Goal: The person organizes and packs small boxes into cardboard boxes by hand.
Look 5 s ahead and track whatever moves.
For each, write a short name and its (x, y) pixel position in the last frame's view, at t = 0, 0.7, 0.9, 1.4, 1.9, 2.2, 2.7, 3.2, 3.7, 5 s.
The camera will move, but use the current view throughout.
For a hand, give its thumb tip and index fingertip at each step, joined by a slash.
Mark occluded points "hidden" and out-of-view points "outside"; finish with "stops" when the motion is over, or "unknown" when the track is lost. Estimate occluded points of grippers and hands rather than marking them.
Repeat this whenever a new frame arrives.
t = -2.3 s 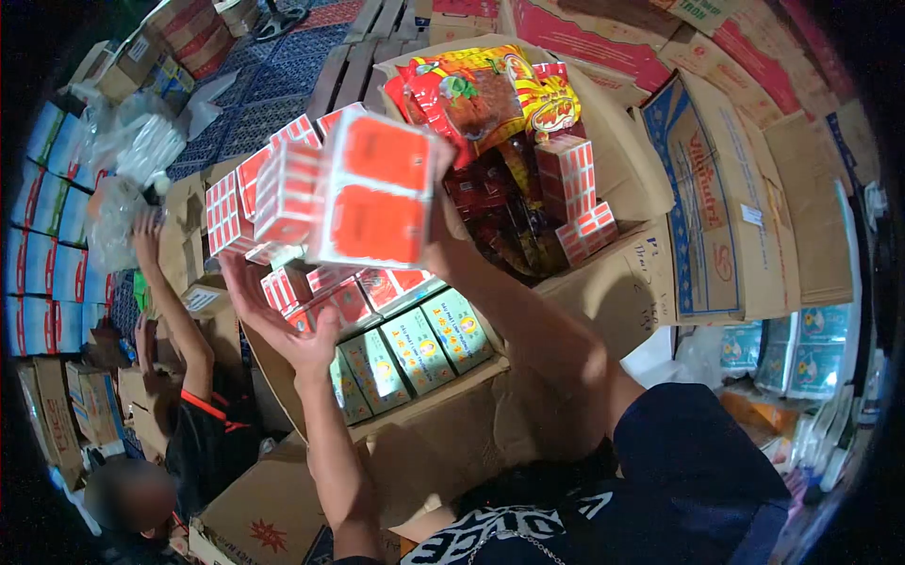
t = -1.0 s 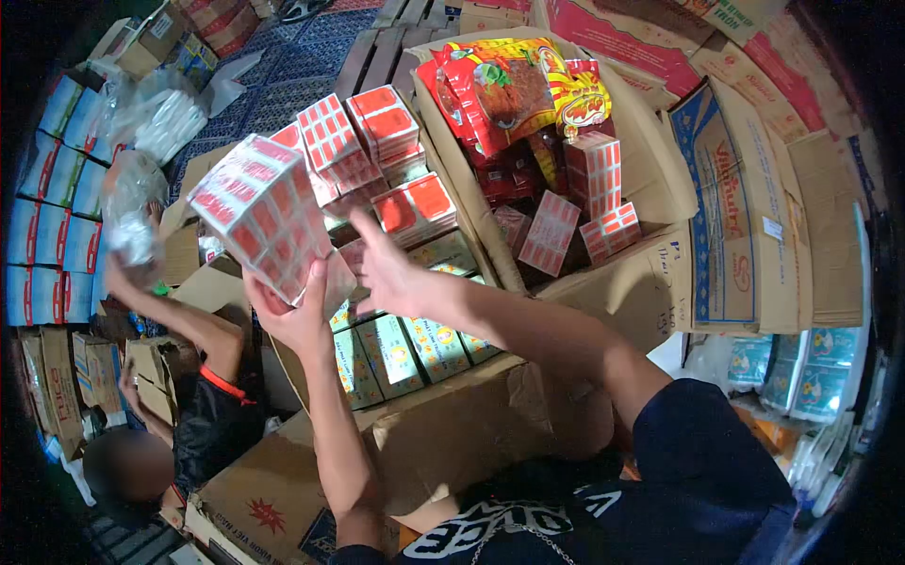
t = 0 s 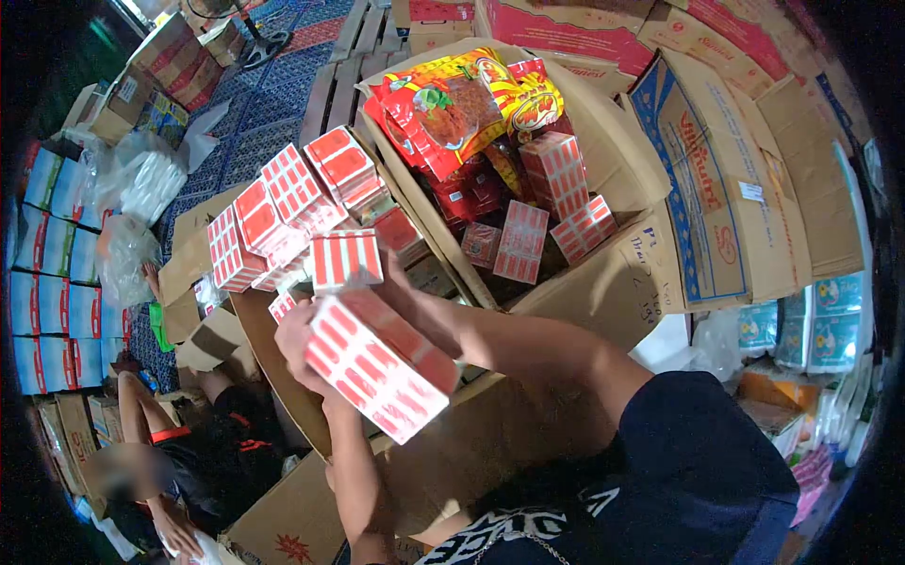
red and white wrapped box pack: (379, 364) (504, 349) (532, 228) (571, 231) stops
red and white wrapped box pack: (346, 263) (493, 176) (510, 185) stops
red and white wrapped box pack: (283, 307) (283, 307) (283, 307) (290, 313) (276, 299) (336, 326) (427, 371) (464, 349) (463, 356) (463, 356)
red and white wrapped box pack: (396, 233) (396, 233) (396, 233) (396, 233) (365, 259) (366, 270) (379, 269) (373, 267) (398, 357) (428, 384)
left hand: (343, 332)/(298, 323) (479, 315)/(463, 278) (476, 309)/(439, 258) (309, 317)/(270, 306) (294, 303)/(256, 294) (296, 321)/(289, 305) (401, 358)/(401, 339) (432, 341)/(429, 328) (357, 329)/(362, 332) (341, 306)/(321, 283)
right hand: (364, 255)/(330, 281) (416, 177)/(377, 173) (401, 186)/(367, 187) (339, 218)/(340, 194) (380, 282)/(346, 221) (346, 277)/(343, 214) (350, 268)/(360, 223) (344, 266)/(356, 214) (368, 346)/(392, 315) (347, 260)/(334, 228)

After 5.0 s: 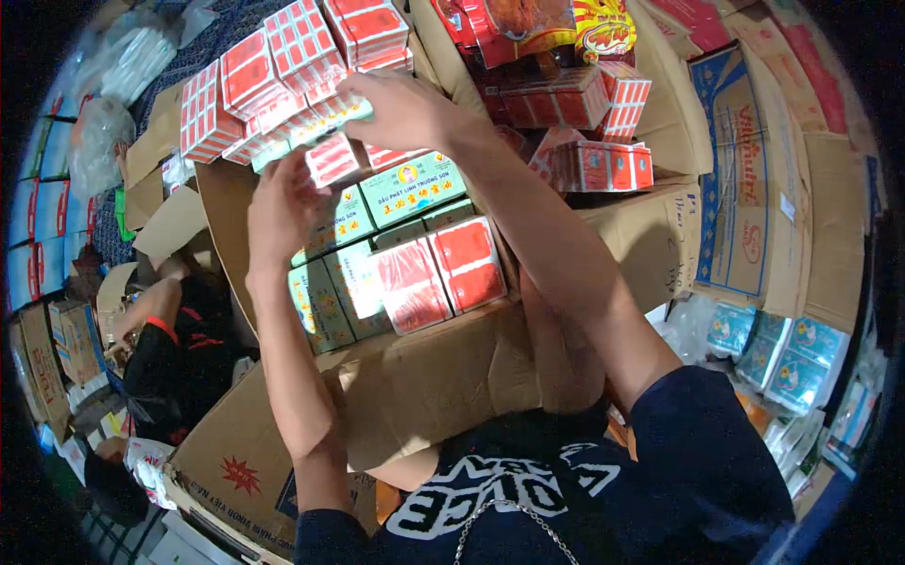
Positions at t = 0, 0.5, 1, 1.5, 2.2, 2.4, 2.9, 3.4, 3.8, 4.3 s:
red and white wrapped box pack: (611, 167) (611, 167) (611, 167) (611, 167) (611, 167) (611, 167) (611, 167) (606, 167) (595, 166) (289, 174)
red and white wrapped box pack: (331, 160) (334, 282) (353, 312) stops
red and white wrapped box pack: (393, 154) (393, 154) (393, 154) (385, 152) (264, 306) (280, 326) (305, 322) (310, 317) (317, 318) (308, 328)
left hand: (328, 188)/(308, 156) (311, 251)/(295, 275) (311, 250)/(310, 271) (260, 197)/(261, 192) (196, 199)/(204, 186) (219, 195)/(228, 187) (266, 187)/(270, 180) (578, 182)/(592, 135) (593, 184)/(604, 131) (284, 232)/(248, 189)
right hand: (349, 129)/(341, 91) (325, 251)/(315, 231) (354, 210)/(327, 190) (395, 160)/(354, 130) (288, 269)/(290, 246) (306, 295)/(311, 271) (320, 294)/(315, 273) (316, 289)/(319, 280) (324, 286)/(335, 280) (357, 41)/(354, 29)

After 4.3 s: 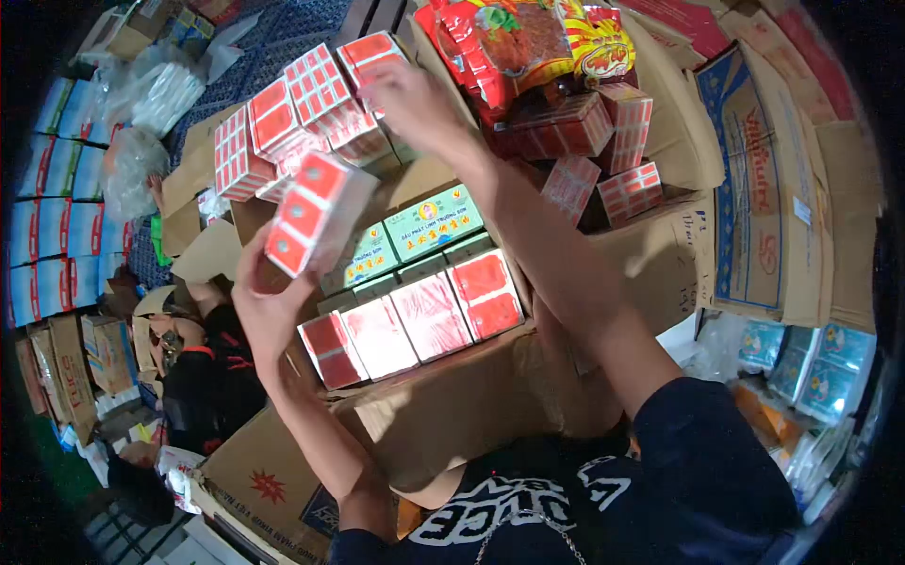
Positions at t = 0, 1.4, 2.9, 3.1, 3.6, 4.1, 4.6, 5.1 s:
red and white wrapped box pack: (317, 215) (442, 242) stops
red and white wrapped box pack: (554, 129) (576, 121) (402, 197) (411, 199) (414, 198) (422, 194) stops
left hand: (312, 267)/(280, 229) (374, 218)/(377, 213) (363, 218)/(362, 225) (370, 223)/(373, 237) (373, 221)/(377, 241) (351, 201)/(353, 197) (345, 202)/(351, 201) (335, 204)/(343, 203)
right hand: (368, 91)/(366, 78) (595, 96)/(573, 74) (390, 172)/(395, 155) (403, 184)/(416, 178) (384, 171)/(392, 161) (629, 107)/(596, 75) (622, 111)/(599, 93) (651, 110)/(626, 87)

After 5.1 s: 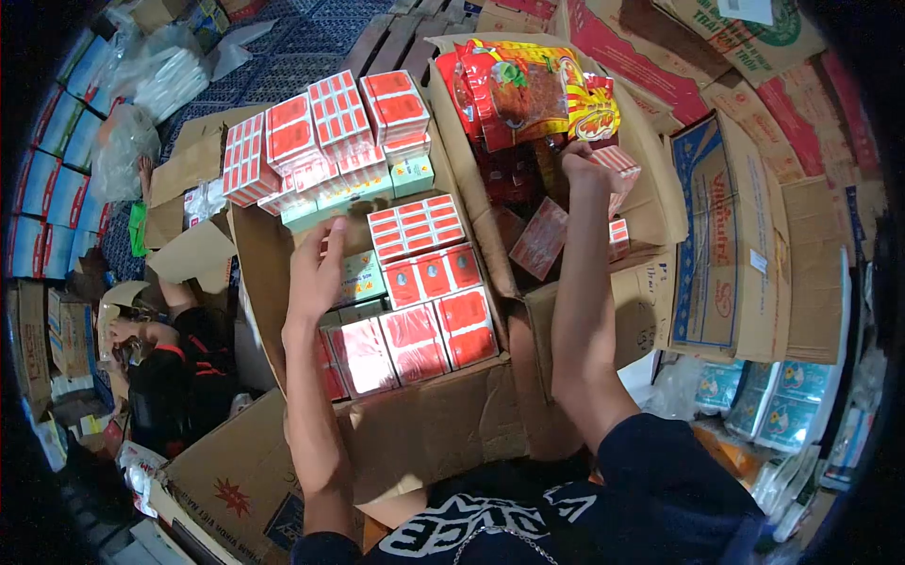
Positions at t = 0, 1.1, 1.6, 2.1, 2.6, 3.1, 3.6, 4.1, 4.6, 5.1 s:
red and white wrapped box pack: (506, 226) hidden hidden hidden hidden hidden hidden (542, 186) (396, 134) (333, 253)
red and white wrapped box pack: (612, 177) (378, 181) (385, 188) (389, 189) (402, 184) stops
left hand: (342, 225)/(345, 225) (387, 247)/(374, 220) (372, 232)/(350, 210) (389, 246)/(367, 210) (370, 230)/(356, 210) (373, 226)/(368, 213) (372, 227)/(366, 213) (352, 220)/(350, 209) (310, 213)/(316, 188) (337, 246)/(309, 225)
right hand: (628, 172)/(608, 151) (401, 188)/(390, 142) (412, 195)/(394, 159) (406, 200)/(402, 154) (509, 97)/(492, 91) (580, 281)/(575, 254) (602, 258)/(604, 200) (571, 132)/(555, 146) (406, 175)/(407, 136) (375, 206)/(374, 169)

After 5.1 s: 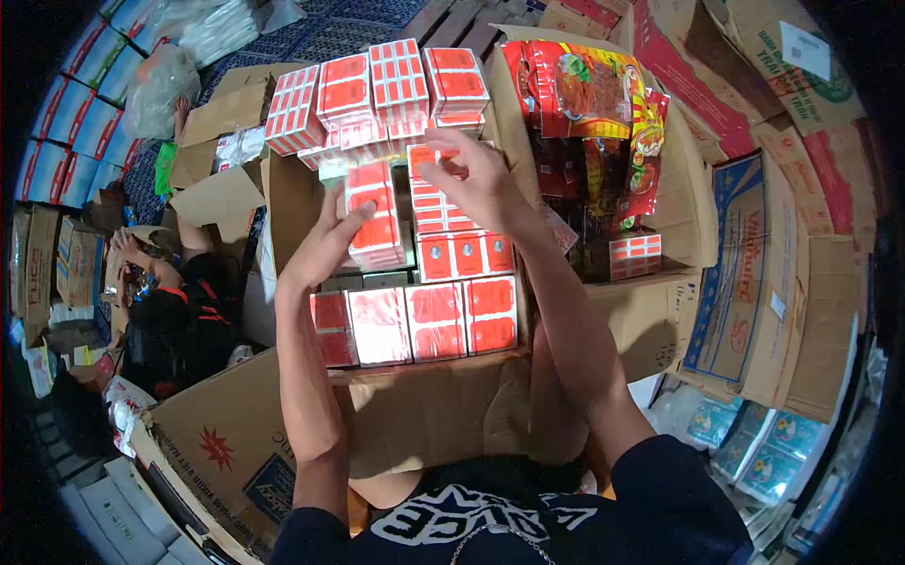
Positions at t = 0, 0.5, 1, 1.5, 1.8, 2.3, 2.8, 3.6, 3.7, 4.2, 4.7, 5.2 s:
red and white wrapped box pack: (372, 215) (390, 237) stops
red and white wrapped box pack: (635, 256) (635, 256) (635, 256) (623, 249) (611, 248) (584, 189) (304, 208) (345, 229) (347, 231) (353, 237) (357, 248) (355, 247)
left hand: (378, 208)/(349, 184) (402, 247)/(366, 205) (379, 217)/(351, 199) (352, 187)/(344, 185) (335, 179)/(337, 184) (336, 176)/(347, 161) (331, 222)/(298, 199) (342, 235)/(324, 246) (339, 234)/(324, 240) (347, 196)/(338, 178) (362, 193)/(362, 187) (365, 192)/(358, 185)
right hand: (425, 173)/(430, 137) (546, 105)/(547, 88) (645, 181)/(647, 178) (604, 262)/(636, 217) (603, 259)/(633, 215) (637, 172)/(610, 148) (356, 191)/(353, 170) (369, 226)/(369, 199) (368, 221)/(368, 197) (639, 112)/(646, 129) (612, 139)/(599, 115) (606, 119)/(605, 117)

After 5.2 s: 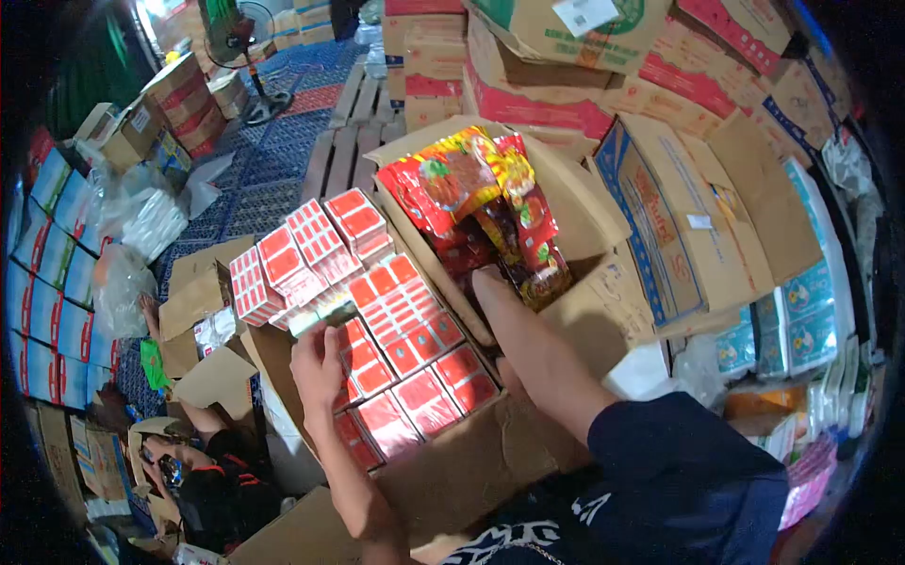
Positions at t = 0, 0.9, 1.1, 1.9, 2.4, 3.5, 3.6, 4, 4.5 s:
red and white wrapped box pack: hidden (347, 283) (326, 286) (327, 313) stops
left hand: (330, 332)/(323, 329) (367, 319)/(313, 297) (330, 320)/(287, 303) (324, 335)/(299, 325) (322, 332)/(303, 327) (323, 326)/(321, 334) (323, 327)/(321, 332) (324, 330)/(315, 328) (314, 329)/(327, 329)
right hand: (470, 191)/(474, 187) (357, 277)/(373, 240) (342, 279)/(345, 256) (342, 319)/(337, 287) (347, 322)/(336, 295) (392, 223)/(379, 231) (392, 218)/(378, 225) (368, 237)/(354, 248) (346, 285)/(331, 297)

